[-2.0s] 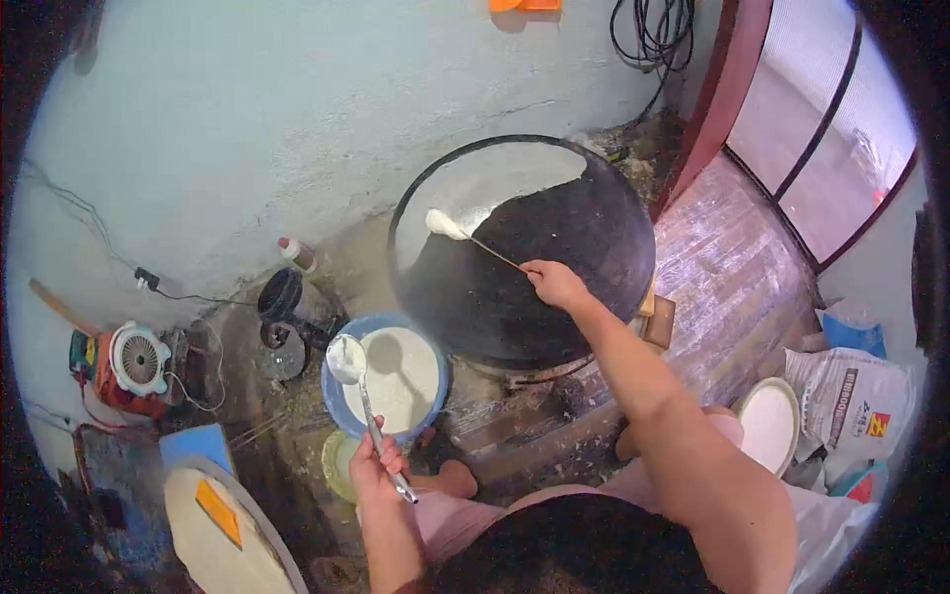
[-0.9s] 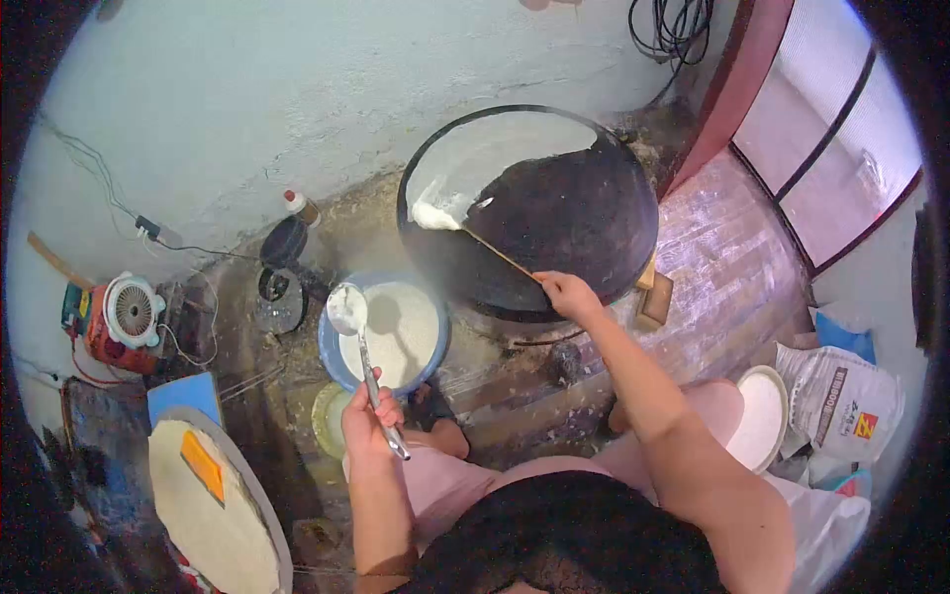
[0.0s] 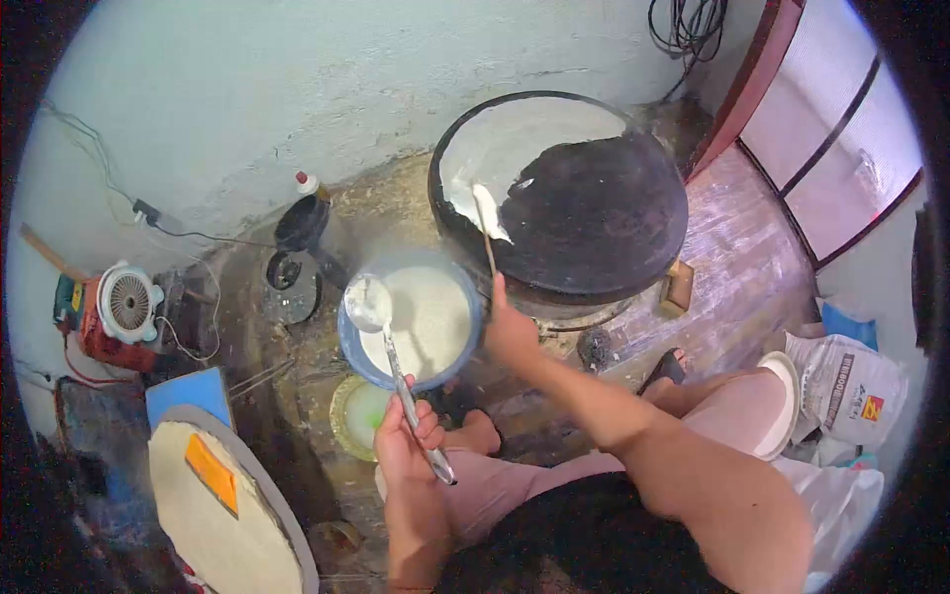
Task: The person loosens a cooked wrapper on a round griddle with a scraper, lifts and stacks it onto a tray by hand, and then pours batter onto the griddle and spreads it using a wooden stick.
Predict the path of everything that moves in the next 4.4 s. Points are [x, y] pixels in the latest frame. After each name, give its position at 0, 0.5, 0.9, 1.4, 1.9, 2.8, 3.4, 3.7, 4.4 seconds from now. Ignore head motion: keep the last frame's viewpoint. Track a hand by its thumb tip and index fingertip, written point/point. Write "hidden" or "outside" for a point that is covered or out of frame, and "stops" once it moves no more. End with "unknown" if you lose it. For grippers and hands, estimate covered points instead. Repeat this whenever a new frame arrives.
wooden spreading stick: [490, 252] [512, 270] [528, 285] [528, 286] [603, 279] [674, 248] [666, 271] [680, 187] [677, 165]
metal ladle: [395, 365] [392, 375] [398, 373] [405, 371] [421, 365] [441, 341] [451, 322] [459, 313] [467, 293]
left hand: [391, 396]/[407, 381] [389, 399]/[405, 385] [394, 397]/[410, 382] [400, 395]/[416, 382] [415, 384]/[431, 375] [433, 364]/[450, 354] [443, 344]/[460, 333] [449, 334]/[467, 325] [463, 318]/[474, 308]
right hand: [493, 322]/[503, 277] [505, 346]/[522, 300] [522, 366]/[539, 319] [546, 361]/[554, 319] [602, 357]/[613, 315] [689, 302]/[685, 279] [703, 289]/[696, 268] [706, 242]/[697, 220] [706, 198]/[694, 182]

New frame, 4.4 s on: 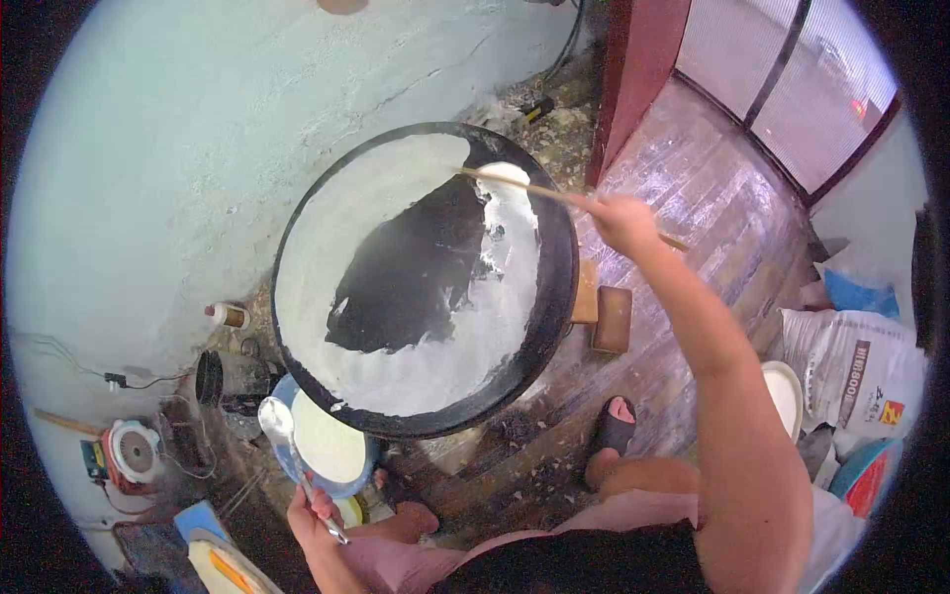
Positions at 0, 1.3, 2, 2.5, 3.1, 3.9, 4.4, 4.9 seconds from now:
wooden spreading stick: [540, 192] [511, 216] [426, 271] [394, 304] [383, 366] [387, 357] [448, 302] [475, 304]
metal ladle: [297, 462] [291, 478] [282, 497] stops
left hand: [299, 485]/[306, 474] [290, 501]/[300, 488] [287, 517]/[296, 506] stops
right hand: [600, 225]/[573, 208] [525, 243]/[517, 232] [466, 305]/[461, 291] [439, 327]/[433, 311] [442, 379]/[430, 363] [451, 401]/[434, 383] [495, 370]/[484, 340] [516, 370]/[510, 340]

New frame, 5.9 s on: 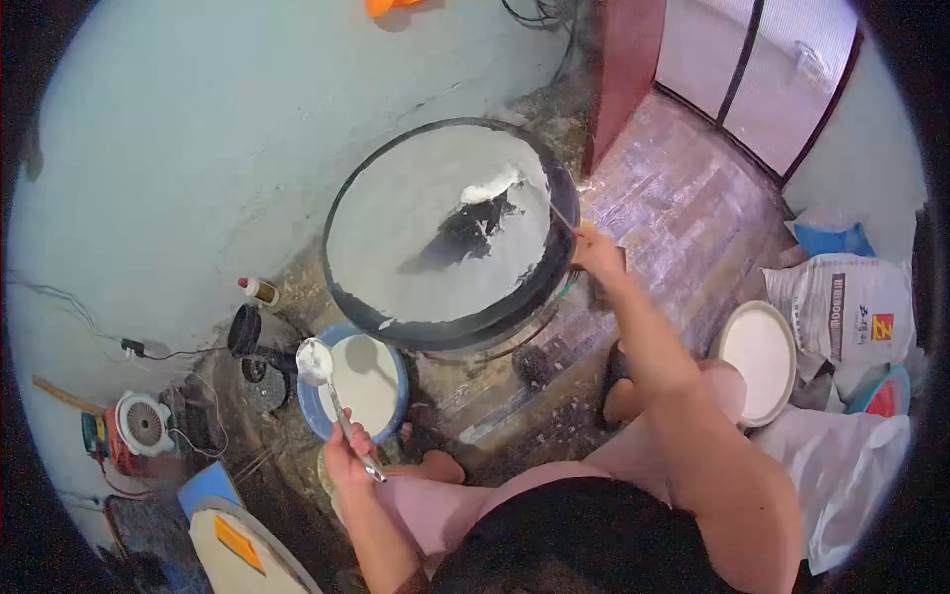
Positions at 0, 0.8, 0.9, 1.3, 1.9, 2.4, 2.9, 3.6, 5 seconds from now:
wooden spreading stick: [558, 214] [481, 267] [455, 290] [430, 312] [507, 249] [546, 239] [550, 249] [512, 285] [550, 274]
right hand: [571, 244]/[566, 236] [514, 286]/[509, 277] [496, 302]/[491, 294] [496, 338]/[481, 318] [548, 302]/[541, 280] [579, 293]/[576, 272] [589, 275]/[584, 264] [551, 311]/[542, 297] [574, 326]/[571, 307]

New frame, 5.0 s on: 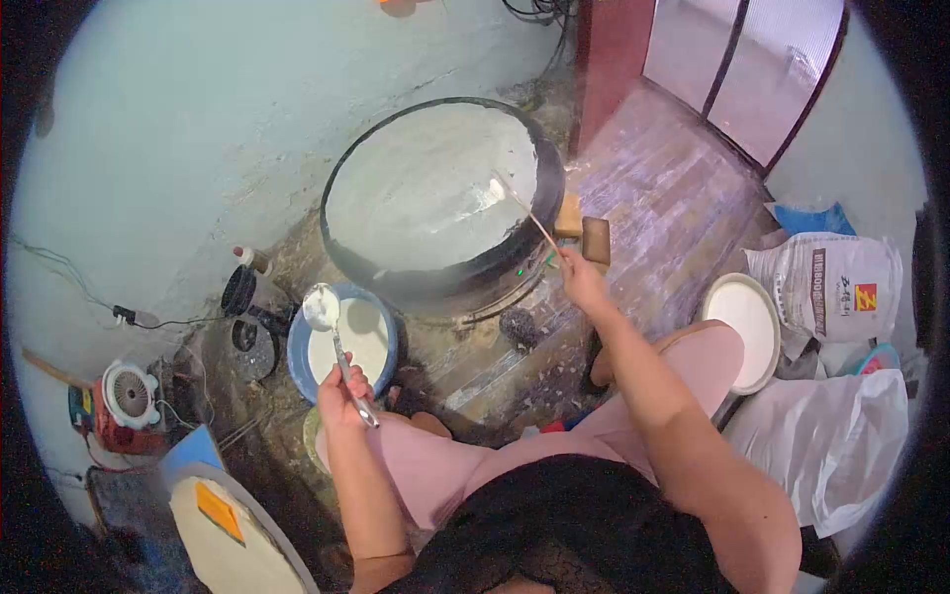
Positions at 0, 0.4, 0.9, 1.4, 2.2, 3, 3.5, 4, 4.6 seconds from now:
wooden spreading stick: [537, 223] [551, 228] [491, 264] [377, 256] [501, 254] [547, 229] [546, 224] [541, 222] [490, 256]
metal ladle: [338, 350] [338, 349] [337, 349] [322, 358] [318, 370] [325, 372] [326, 368] [326, 364] [300, 368]
left hand: [335, 364]/[348, 356] [335, 364]/[349, 353] [333, 364]/[348, 353] [320, 376]/[330, 364] [317, 382]/[327, 373] [322, 382]/[336, 373] [323, 382]/[334, 372] [323, 379]/[335, 369] [293, 381]/[306, 370]
right hand: [561, 270]/[558, 255] [582, 276]/[577, 263] [527, 303]/[539, 317] [443, 308]/[429, 295] [546, 311]/[542, 298] [575, 281]/[569, 273] [572, 266]/[567, 257] [570, 266]/[565, 255] [533, 304]/[525, 280]

